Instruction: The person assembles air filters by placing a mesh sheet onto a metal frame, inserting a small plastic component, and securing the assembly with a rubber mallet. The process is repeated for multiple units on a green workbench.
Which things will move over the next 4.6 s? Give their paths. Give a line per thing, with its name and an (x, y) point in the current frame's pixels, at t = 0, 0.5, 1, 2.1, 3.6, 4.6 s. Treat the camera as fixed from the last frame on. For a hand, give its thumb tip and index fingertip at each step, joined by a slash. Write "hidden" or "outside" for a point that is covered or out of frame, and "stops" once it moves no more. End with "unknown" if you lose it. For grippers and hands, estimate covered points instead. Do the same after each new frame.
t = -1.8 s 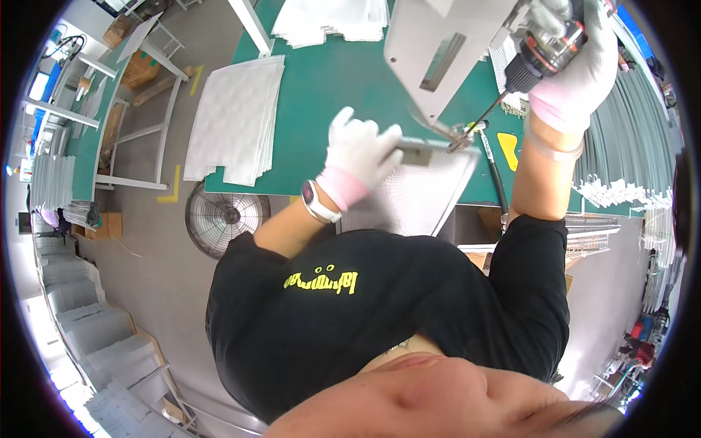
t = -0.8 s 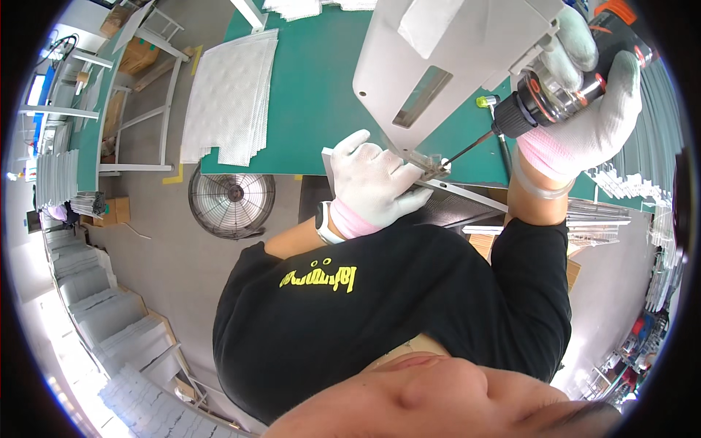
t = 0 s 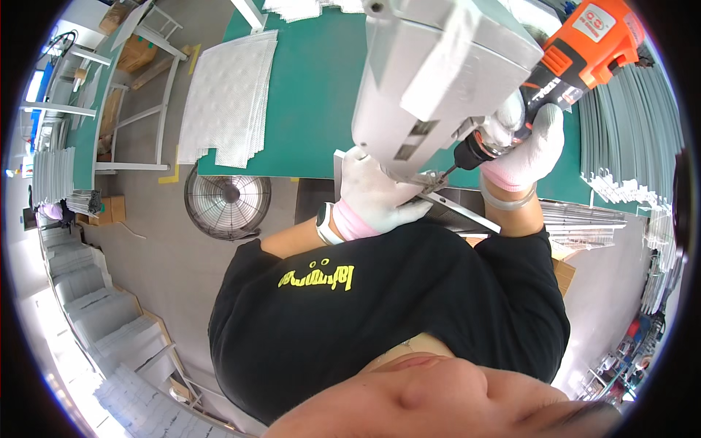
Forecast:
orange and black power screwdriver with screw feeder: (520, 112) (546, 79) hidden hidden hidden hidden
metal-framed mesh filter: (425, 210) (423, 212) (430, 197) hidden hidden hidden
notched mesh sheet: (227, 96) (227, 96) (227, 96) (227, 96) (222, 95) (367, 98)
left hand: (419, 202)/(431, 178) (420, 190)/(424, 168) (419, 172)/(424, 133) (249, 142)/(215, 130) (228, 154)/(198, 146) (321, 46)/(309, 38)

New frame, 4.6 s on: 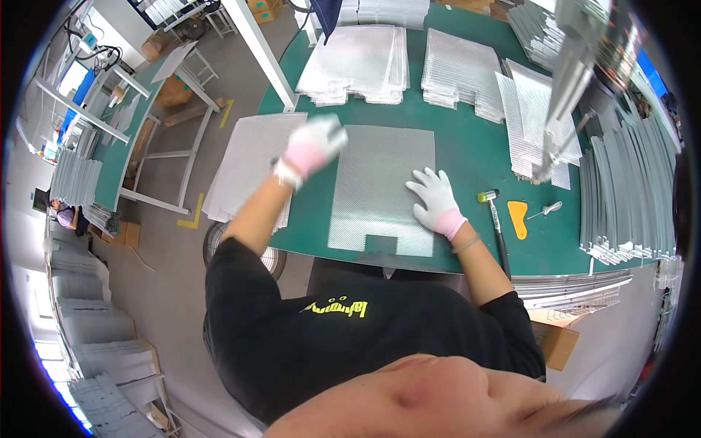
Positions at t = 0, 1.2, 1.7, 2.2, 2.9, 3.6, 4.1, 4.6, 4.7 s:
notched mesh sheet: (356, 61) (356, 61) (356, 61) (354, 65) (354, 53) (358, 57) (368, 62) (380, 180) (384, 185)
left hand: (346, 137)/(336, 126) (314, 65)/(315, 62) (314, 71)/(316, 65) (321, 75)/(307, 67) (328, 76)/(320, 69) (307, 58)/(316, 62) (321, 79)/(313, 63) (349, 231)/(326, 197) (352, 229)/(330, 197)
right hand: (418, 208)/(411, 184) (418, 296)/(383, 286) (420, 282)/(396, 288) (393, 87)/(399, 83) (383, 52)/(383, 52) (405, 53)/(407, 36) (420, 91)/(436, 51) (431, 236)/(438, 211) (429, 236)/(438, 213)

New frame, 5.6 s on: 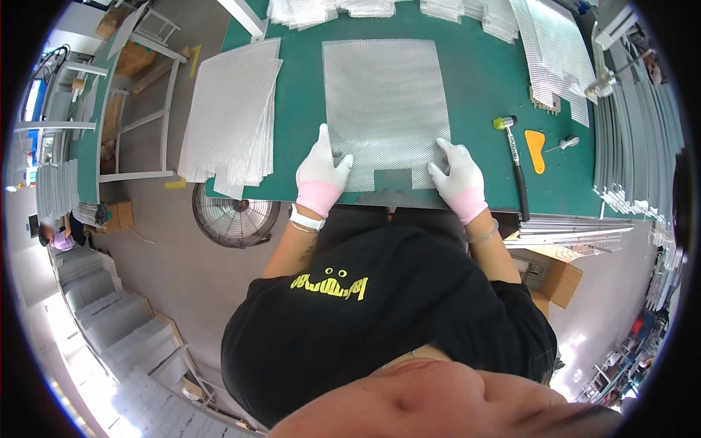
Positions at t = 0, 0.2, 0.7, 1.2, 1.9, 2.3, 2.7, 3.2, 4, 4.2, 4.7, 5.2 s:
notched mesh sheet: (468, 11) (468, 11) (468, 11) outside outside outside (450, 63) (407, 118) (390, 115) stops
left hand: (349, 158)/(322, 126) (351, 159)/(323, 126) (359, 144)/(353, 108) (452, 3)/outside outside outside (366, 89)/(348, 35) (352, 173)/(344, 158) (359, 141)/(333, 113) (359, 144)/(334, 116) (354, 147)/(333, 120) (355, 141)/(345, 116)
right hand: (433, 166)/(441, 141) (432, 167)/(440, 143) (524, 66)/(530, 43) (521, 75)/(537, 59) (510, 73)/(522, 56) (521, 72)/(527, 66) (525, 116)/(531, 79) (460, 168)/(501, 120) (438, 140)/(456, 108) (436, 142)/(451, 111) (431, 147)/(446, 119) (411, 61)/(411, 35)

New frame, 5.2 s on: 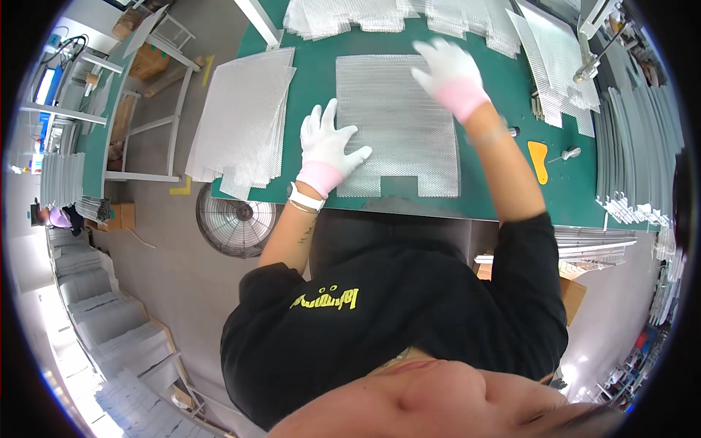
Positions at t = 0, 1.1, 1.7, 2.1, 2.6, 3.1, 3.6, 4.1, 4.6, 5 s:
notched mesh sheet: (348, 13) (329, 51) (394, 116) (394, 123) (413, 116) stops
notched mesh sheet: (562, 64) (562, 64) (562, 64) (562, 64) (562, 64) (562, 64) (549, 63) (552, 64) (550, 64) (547, 59)
left hand: (362, 150)/(353, 125) (287, 95)/(286, 71) (367, 161)/(342, 123) (367, 165)/(346, 129) (364, 161)/(347, 125) (375, 156)/(353, 113) (364, 177)/(343, 136) (375, 176)/(358, 133) (380, 177)/(369, 136) (387, 177)/(379, 137)
right hand: (417, 73)/(417, 49) (444, 114)/(460, 64) (443, 162)/(466, 124) (439, 167)/(454, 136) (479, 137)/(489, 119) (542, 106)/(562, 94) (555, 66)/(568, 67) (591, 57)/(609, 74) (584, 64)/(604, 74) (576, 73)/(588, 76)

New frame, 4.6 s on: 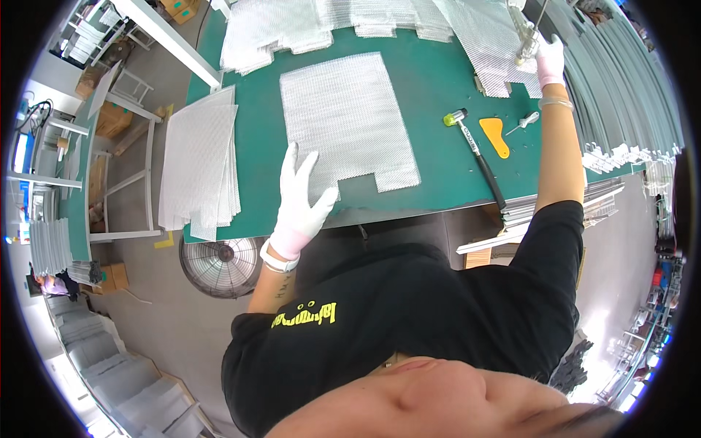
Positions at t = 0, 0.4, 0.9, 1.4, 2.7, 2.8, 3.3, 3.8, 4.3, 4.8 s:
notched mesh sheet: (491, 39) (486, 34) (494, 38) (512, 28) (345, 129) (345, 128) (352, 127) (353, 157) stops
small grey-green plastic latch: hidden hidden hidden hidden hidden hidden hidden (507, 99) (389, 252) (369, 246)
left hand: (334, 192)/(314, 155) (341, 190)/(324, 153) (472, 101)/(474, 77) (499, 59)/(499, 40) (330, 175)/(301, 144) (329, 175)/(301, 144) (327, 177)/(313, 140) (361, 257)/(362, 242) (359, 244)/(367, 237) (354, 238)/(358, 235)
right hand: (524, 28)/(548, 33) (517, 39)/(533, 40) (505, 55)/(520, 53) (521, 60)/(546, 47) (398, 166)/(410, 130) (397, 165)/(410, 130) (478, 104)/(501, 97) (502, 95)/(514, 94) (393, 258)/(397, 246) (373, 256)/(369, 247)

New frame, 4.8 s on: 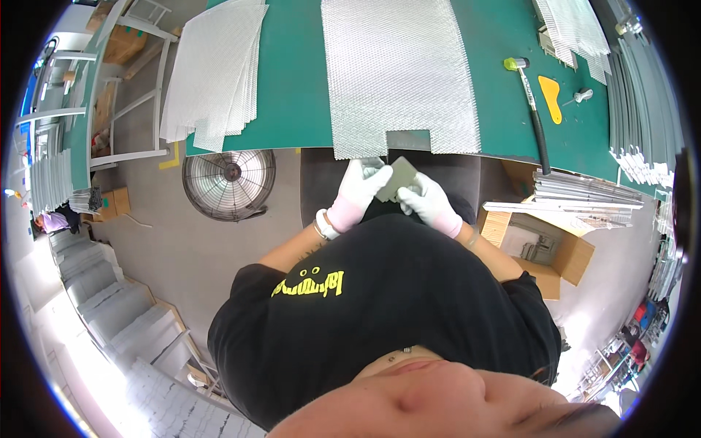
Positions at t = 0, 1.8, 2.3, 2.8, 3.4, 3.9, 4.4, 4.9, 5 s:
notched mesh sheet: (400, 74) (400, 74) (400, 74) (400, 74) (409, 104) (410, 108) (416, 74) (404, 61) (404, 61)
small grey-green plastic latch: (396, 180) (395, 168) (395, 168) (401, 164) (442, 177) (447, 186) (422, 138) (410, 117) (410, 117)
left hand: (382, 167)/(385, 165) (386, 163)/(395, 172) (383, 161)/(395, 168) (382, 207)/(394, 188) (445, 158)/(459, 125) (443, 171)/(458, 138) (423, 119)/(444, 100) (426, 220)/(437, 209) (437, 209)/(444, 201)
right hand: (399, 191)/(395, 181) (425, 166)/(417, 165) (432, 156)/(419, 163) (408, 167)/(390, 171) (463, 169)/(445, 165) (458, 168)/(451, 168) (452, 174)/(444, 167) (505, 199)/(506, 195) (505, 195)/(509, 191)

